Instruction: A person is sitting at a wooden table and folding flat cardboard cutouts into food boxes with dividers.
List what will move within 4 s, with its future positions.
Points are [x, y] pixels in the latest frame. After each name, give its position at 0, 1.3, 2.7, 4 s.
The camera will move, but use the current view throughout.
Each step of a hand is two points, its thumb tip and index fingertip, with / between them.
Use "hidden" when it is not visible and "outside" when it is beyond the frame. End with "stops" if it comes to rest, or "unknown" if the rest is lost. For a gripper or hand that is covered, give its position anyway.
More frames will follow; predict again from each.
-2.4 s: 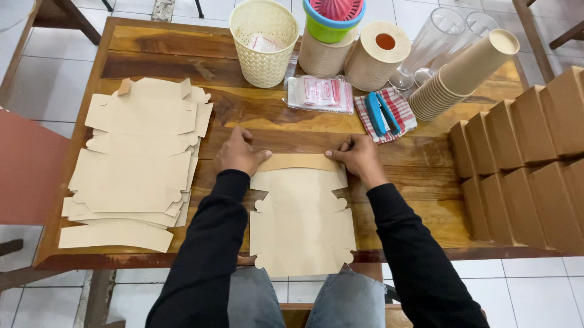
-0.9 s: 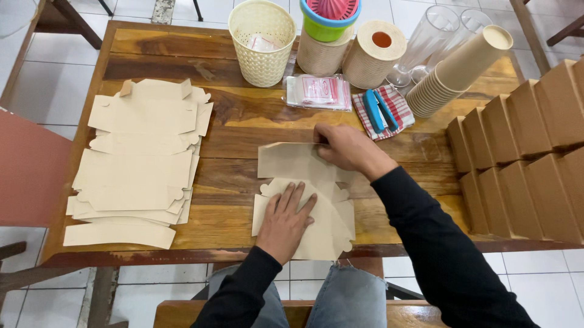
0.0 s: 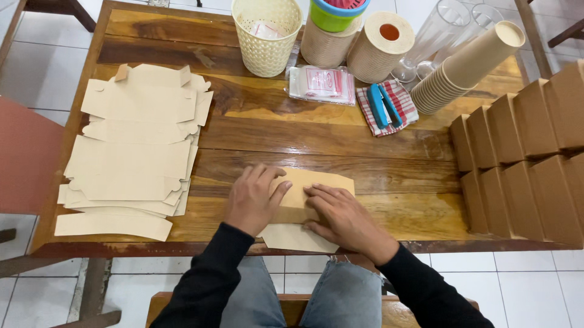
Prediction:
left hand: [290, 185]/[283, 177] [285, 184]/[285, 171] [280, 167]/[268, 156] [251, 165]/[259, 161]
right hand: [306, 227]/[305, 204] [303, 229]/[300, 212] [331, 173]/[347, 172] [313, 220]/[323, 172]

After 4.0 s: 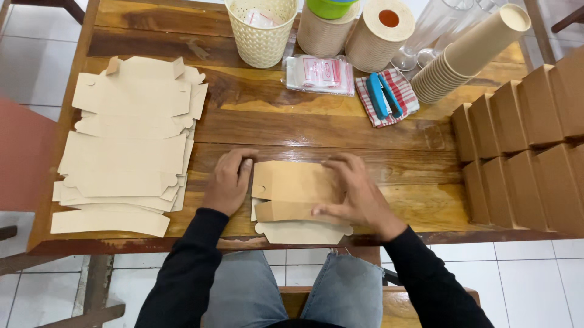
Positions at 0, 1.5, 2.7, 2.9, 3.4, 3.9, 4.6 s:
kraft cardboard box cutout: [299, 200] [305, 198] [304, 211] stops
left hand: [248, 159]/[256, 155] [280, 200]/[293, 185] [296, 187]/[288, 172] [291, 179]/[287, 173] [287, 170]/[277, 156] [282, 171]/[272, 157] [274, 171]/[259, 155]
right hand: [312, 214]/[322, 165] [333, 213]/[318, 203] [314, 191]/[313, 177] [304, 175]/[310, 168] [318, 168]/[332, 161] [319, 170]/[332, 165] [329, 170]/[341, 166]

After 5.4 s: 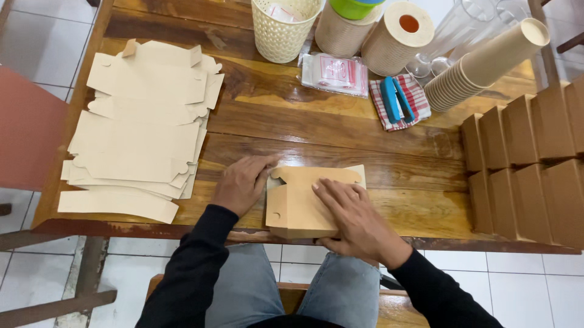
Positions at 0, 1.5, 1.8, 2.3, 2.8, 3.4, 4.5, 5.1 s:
kraft cardboard box cutout: [313, 200] [321, 202] [321, 226] [323, 227] [319, 229] stops
left hand: [268, 171]/[276, 161] [309, 219]/[307, 196] [311, 223]/[314, 199] [258, 187]/[262, 177] [316, 194]/[310, 177] [310, 178]/[306, 173] [295, 173]/[284, 159] [309, 175]/[295, 164]
right hand: [321, 247]/[311, 189] [363, 215]/[345, 188] [368, 263]/[338, 237] [371, 267]/[343, 241] [333, 291]/[329, 242] [323, 173]/[331, 175] [342, 174]/[356, 173] [321, 174]/[337, 172]

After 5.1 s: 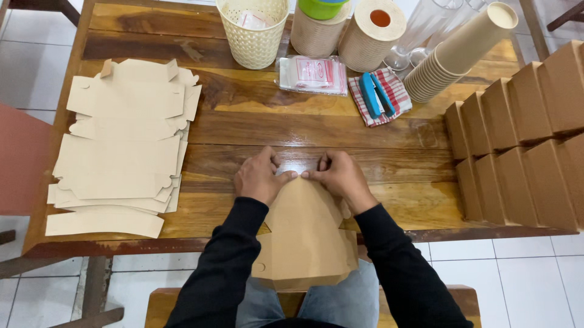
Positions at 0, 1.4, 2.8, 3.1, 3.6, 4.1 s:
kraft cardboard box cutout: [305, 230] [304, 226] [306, 151] [302, 170] [325, 203] [323, 195]
left hand: [291, 177]/[277, 167] [270, 177]/[275, 171] [254, 172]/[268, 174] [248, 180]/[243, 155] [274, 176]/[263, 152] [268, 183]/[266, 147]
right hand: [305, 175]/[321, 171] [342, 279]/[352, 243] [335, 125]/[343, 123] [313, 139]/[324, 138] [313, 171]/[314, 161] [303, 190]/[313, 165]

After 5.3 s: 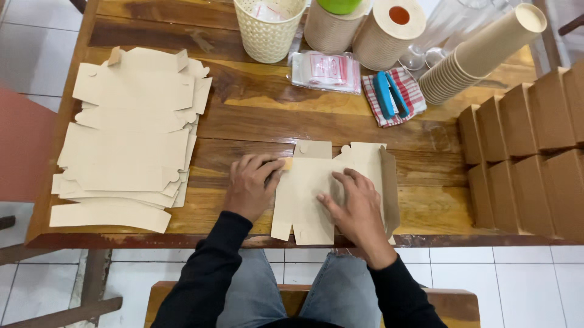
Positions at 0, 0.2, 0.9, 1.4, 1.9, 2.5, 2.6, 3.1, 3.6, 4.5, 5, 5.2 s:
left hand: [281, 173]/[284, 166] [279, 175]/[283, 169] [279, 161]/[264, 143] [276, 157]/[263, 140] [275, 157]/[265, 140] [275, 157]/[264, 140] [274, 157]/[264, 140] [279, 165]/[270, 147] [278, 170]/[263, 143] [281, 169]/[290, 156] [291, 156]/[256, 111] [292, 157]/[240, 113]
right hand: [316, 196]/[331, 174] [306, 169]/[307, 164] [286, 159]/[299, 160] [286, 158]/[300, 158] [289, 158]/[304, 155] [290, 157]/[305, 154] [290, 158]/[305, 155] [296, 163]/[306, 156] [315, 169]/[318, 152] [310, 176]/[312, 174] [300, 154]/[315, 156] [301, 157]/[317, 155]

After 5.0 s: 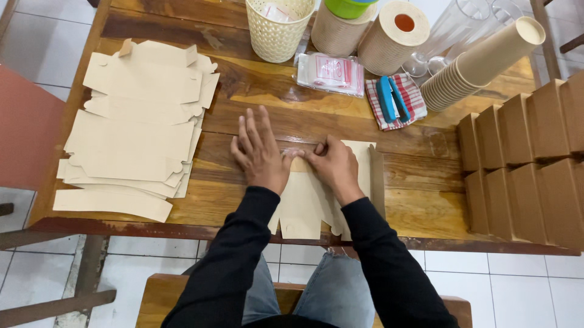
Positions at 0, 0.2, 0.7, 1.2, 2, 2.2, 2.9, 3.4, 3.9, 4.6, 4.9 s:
kraft cardboard box cutout: [324, 193] [324, 193] [324, 195] [325, 196] [324, 194] [323, 194] [319, 190] [305, 188] stops
left hand: [295, 155]/[263, 109] [296, 156]/[247, 110] [294, 157]/[238, 113] [298, 158]/[235, 119] [291, 158]/[235, 119] [280, 173]/[250, 122] [294, 179]/[252, 120] [270, 179]/[265, 152] [304, 195]/[304, 181] [304, 198]/[309, 162] [303, 187]/[303, 165]
right hand: [304, 153]/[318, 155] [304, 156]/[320, 155] [323, 158]/[337, 158] [308, 157]/[329, 159] [322, 158]/[335, 157] [327, 167]/[335, 157] [334, 177]/[336, 164] [330, 172]/[334, 169] [323, 172]/[320, 143] [321, 174]/[312, 166] [314, 156]/[322, 158]

